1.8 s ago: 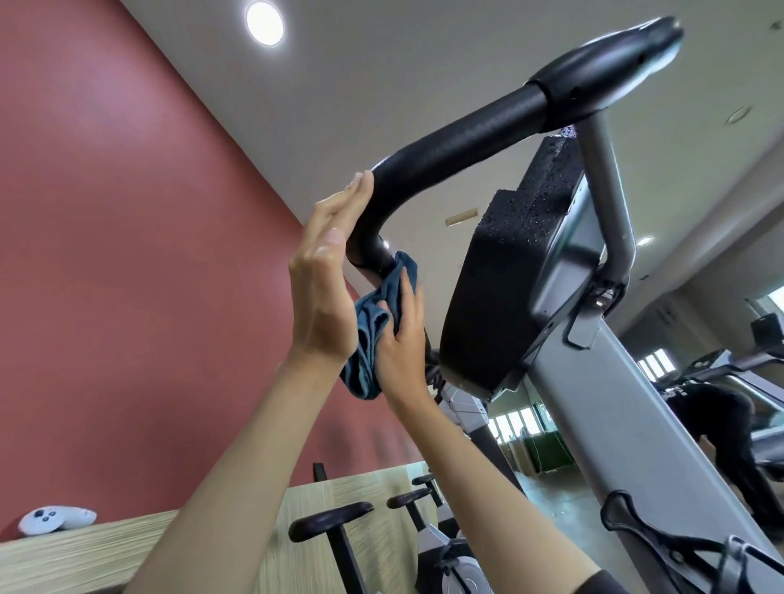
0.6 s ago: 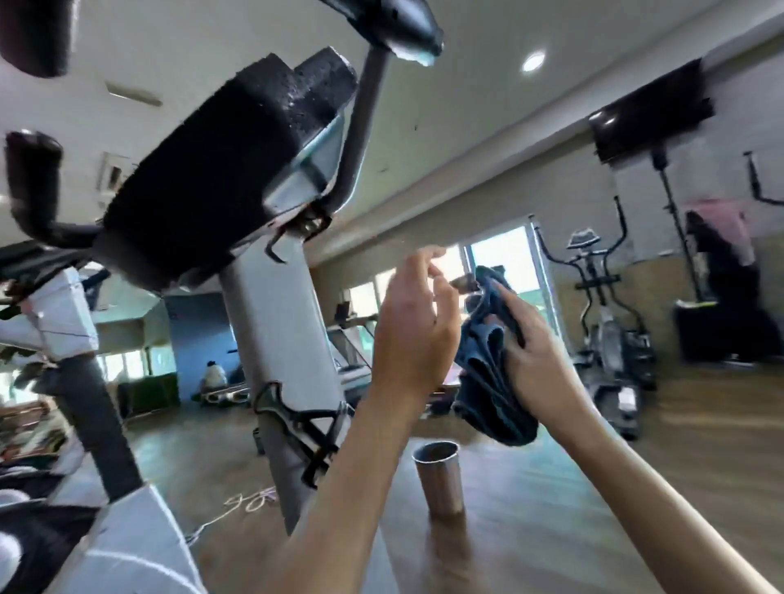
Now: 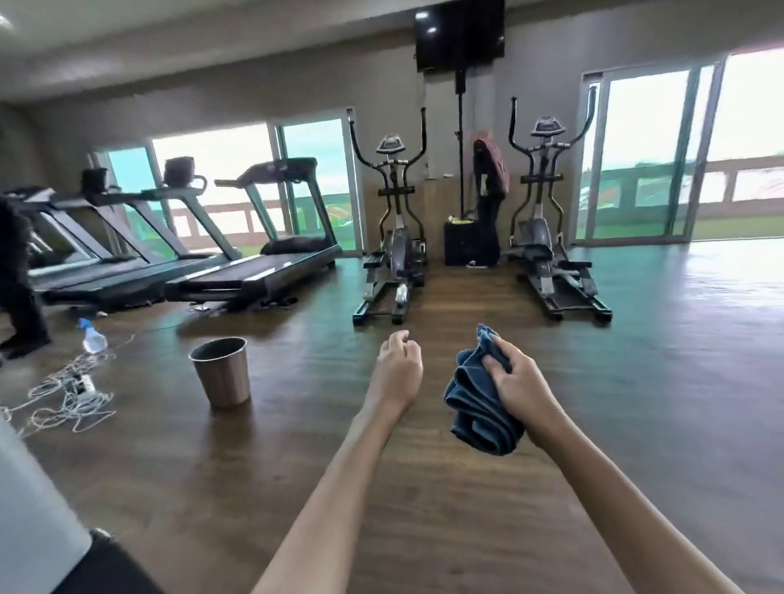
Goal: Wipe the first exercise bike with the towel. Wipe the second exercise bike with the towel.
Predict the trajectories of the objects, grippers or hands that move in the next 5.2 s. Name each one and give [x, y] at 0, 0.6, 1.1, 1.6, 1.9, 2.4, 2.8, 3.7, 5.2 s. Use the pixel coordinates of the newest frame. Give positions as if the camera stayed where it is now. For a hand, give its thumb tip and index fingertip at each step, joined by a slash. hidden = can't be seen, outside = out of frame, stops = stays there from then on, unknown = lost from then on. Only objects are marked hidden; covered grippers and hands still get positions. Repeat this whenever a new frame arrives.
blue towel: [483, 394] [542, 367] [546, 303] [517, 246] [479, 214] [413, 192] [346, 195] [125, 207] outside
left hand: [404, 343]/[406, 337] [480, 326]/[471, 330] [485, 268]/[473, 281] [470, 220]/[460, 236] [436, 199]/[429, 213] [388, 186]/[384, 196] [318, 184]/[312, 193] [84, 189]/[77, 201] outside
right hand: [483, 357]/[479, 337] [542, 334]/[541, 325] [545, 272]/[544, 270] [515, 219]/[514, 222] [477, 194]/[476, 197] [410, 178]/[407, 178] [339, 184]/[331, 183] [111, 193]/[96, 193] outside

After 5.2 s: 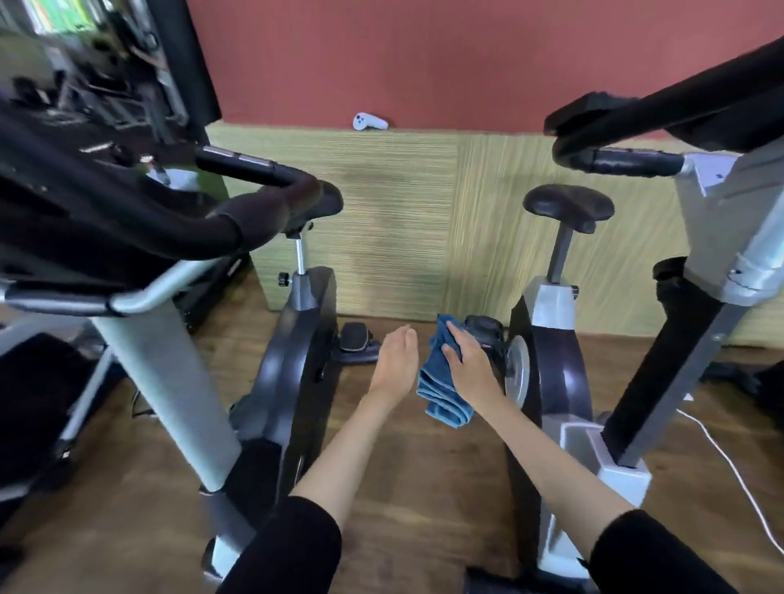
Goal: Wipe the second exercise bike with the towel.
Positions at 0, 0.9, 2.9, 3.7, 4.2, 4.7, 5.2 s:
blue towel: [443, 374] [361, 252] hidden hidden hidden [190, 230] [135, 190]
left hand: [414, 330]/[427, 333] [317, 250]/[289, 227] outside unknown
right hand: [446, 346]/[448, 324] [358, 212]/[345, 173] unknown

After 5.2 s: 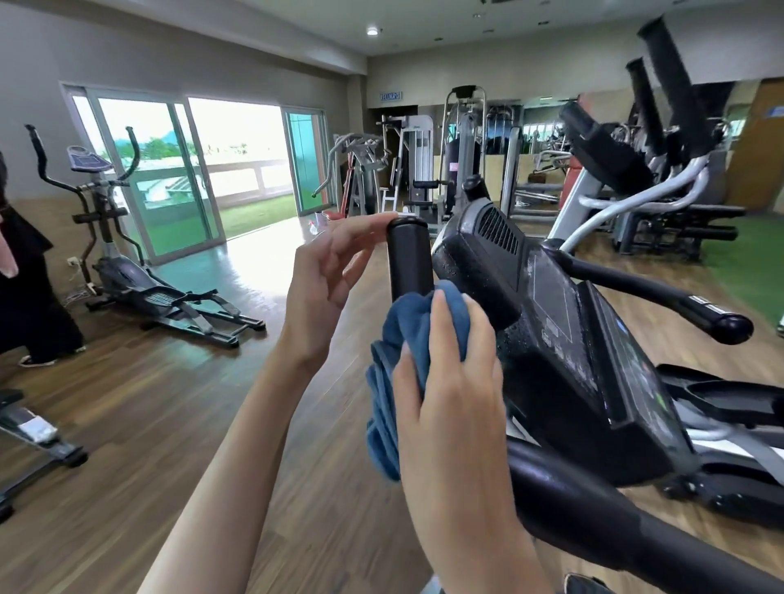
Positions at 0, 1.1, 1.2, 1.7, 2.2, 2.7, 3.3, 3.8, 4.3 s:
blue towel: [414, 361] [397, 280] [398, 264] [417, 280] [417, 357] [419, 302] [408, 387] [502, 503] [510, 522]
left hand: [335, 237]/[395, 223] [356, 197]/[397, 221] [361, 200]/[391, 220] [383, 191]/[409, 216] [378, 201]/[397, 219] [388, 224]/[405, 214] [405, 351]/[409, 297] [405, 359]/[410, 298] [391, 355]/[408, 295]
right hand: [406, 345]/[438, 293] [383, 291]/[418, 230] [386, 280]/[414, 214] [428, 284]/[416, 232] [439, 351]/[417, 324] [442, 312]/[407, 268] [423, 370]/[415, 357] [500, 483]/[534, 507] [504, 513]/[568, 530]

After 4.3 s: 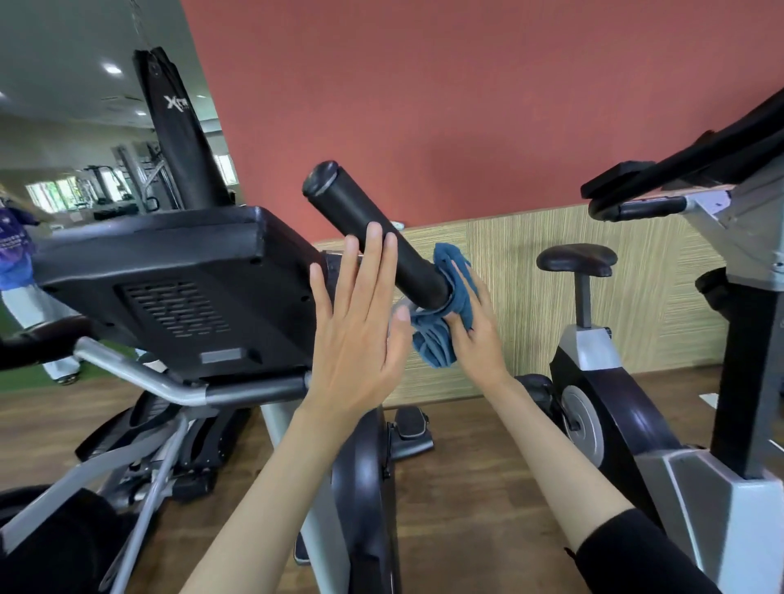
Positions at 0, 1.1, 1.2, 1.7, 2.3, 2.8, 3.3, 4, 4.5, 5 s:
blue towel: [443, 307] [446, 282] [449, 283] [442, 286] [441, 281] [447, 279] [453, 278] [449, 268] [444, 269] [441, 267]
left hand: [393, 301]/[377, 230] [437, 295]/[414, 247] [435, 294]/[411, 247] [438, 288]/[410, 252] [431, 271]/[401, 256] [426, 277]/[402, 267] [429, 268]/[402, 259] [434, 275]/[407, 280] [441, 256]/[416, 262] [442, 266]/[418, 269]
right hand: [445, 301]/[452, 267] [430, 263]/[402, 272] [429, 267]/[401, 278] [424, 270]/[402, 280] [427, 264]/[403, 274] [441, 279]/[403, 275] [447, 272]/[407, 275] [446, 268]/[414, 258] [441, 269]/[411, 266] [437, 270]/[416, 261]

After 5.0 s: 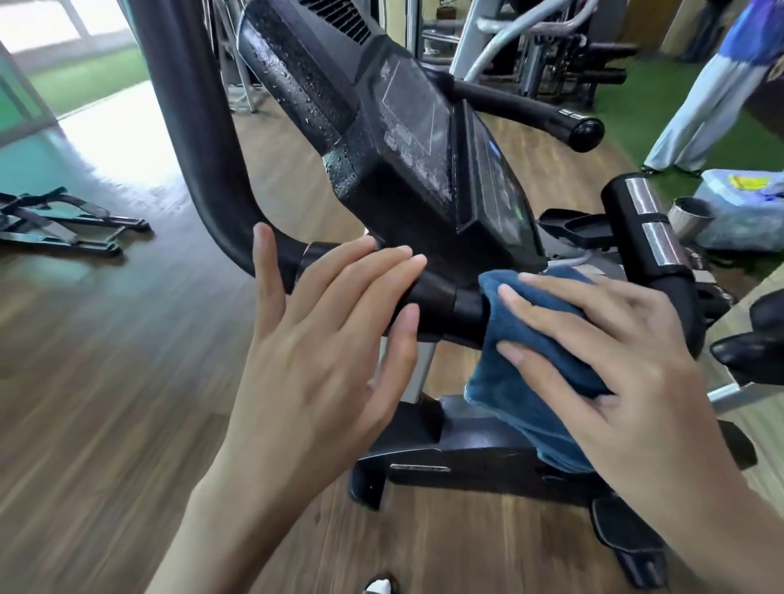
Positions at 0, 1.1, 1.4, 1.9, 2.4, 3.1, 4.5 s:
blue towel: [541, 365] [577, 364] [650, 364] [655, 364] [646, 360] [672, 283] [670, 320]
left hand: [400, 298]/[408, 261] [471, 328]/[477, 282] [475, 319]/[486, 283] [525, 322]/[516, 286] [518, 319]/[510, 293] [591, 328]/[578, 293] [462, 378]/[415, 317]
right hand: [512, 346]/[510, 286] [542, 349]/[539, 289] [617, 372]/[594, 321] [634, 372]/[605, 325] [626, 373]/[600, 334] [689, 296]/[621, 300] [654, 346]/[624, 310]

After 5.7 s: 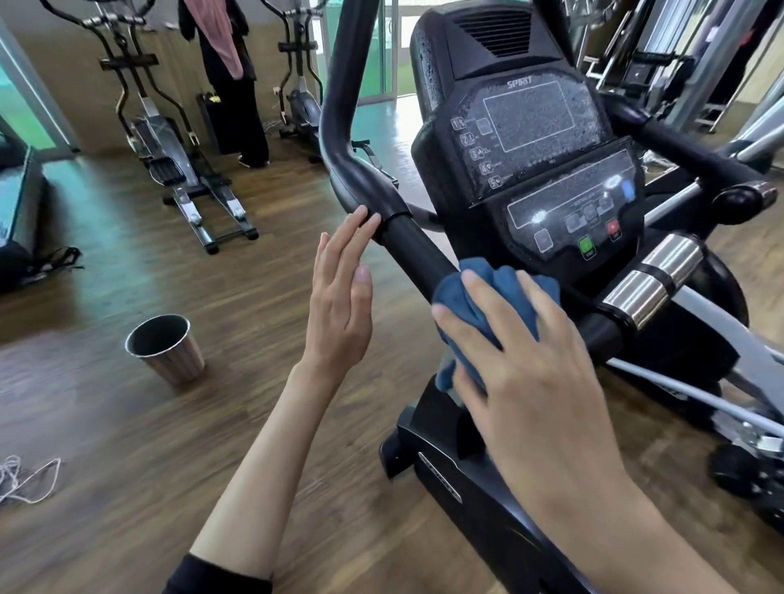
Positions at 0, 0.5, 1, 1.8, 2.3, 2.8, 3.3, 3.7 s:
blue towel: [490, 316] [533, 353] [514, 375] [500, 330] [423, 249] [383, 223] [424, 244] [456, 307]
left hand: [358, 260]/[371, 219] [372, 262]/[369, 214] [383, 262]/[365, 211] [337, 233]/[342, 180] [317, 207]/[327, 154] [329, 204]/[323, 163] [371, 241]/[354, 200] [374, 241]/[356, 202]
right hand: [466, 351]/[452, 300] [493, 363]/[485, 349] [488, 375]/[500, 332] [463, 329]/[468, 314] [398, 238]/[372, 240] [374, 222]/[344, 205] [403, 225]/[376, 213] [426, 281]/[415, 265]

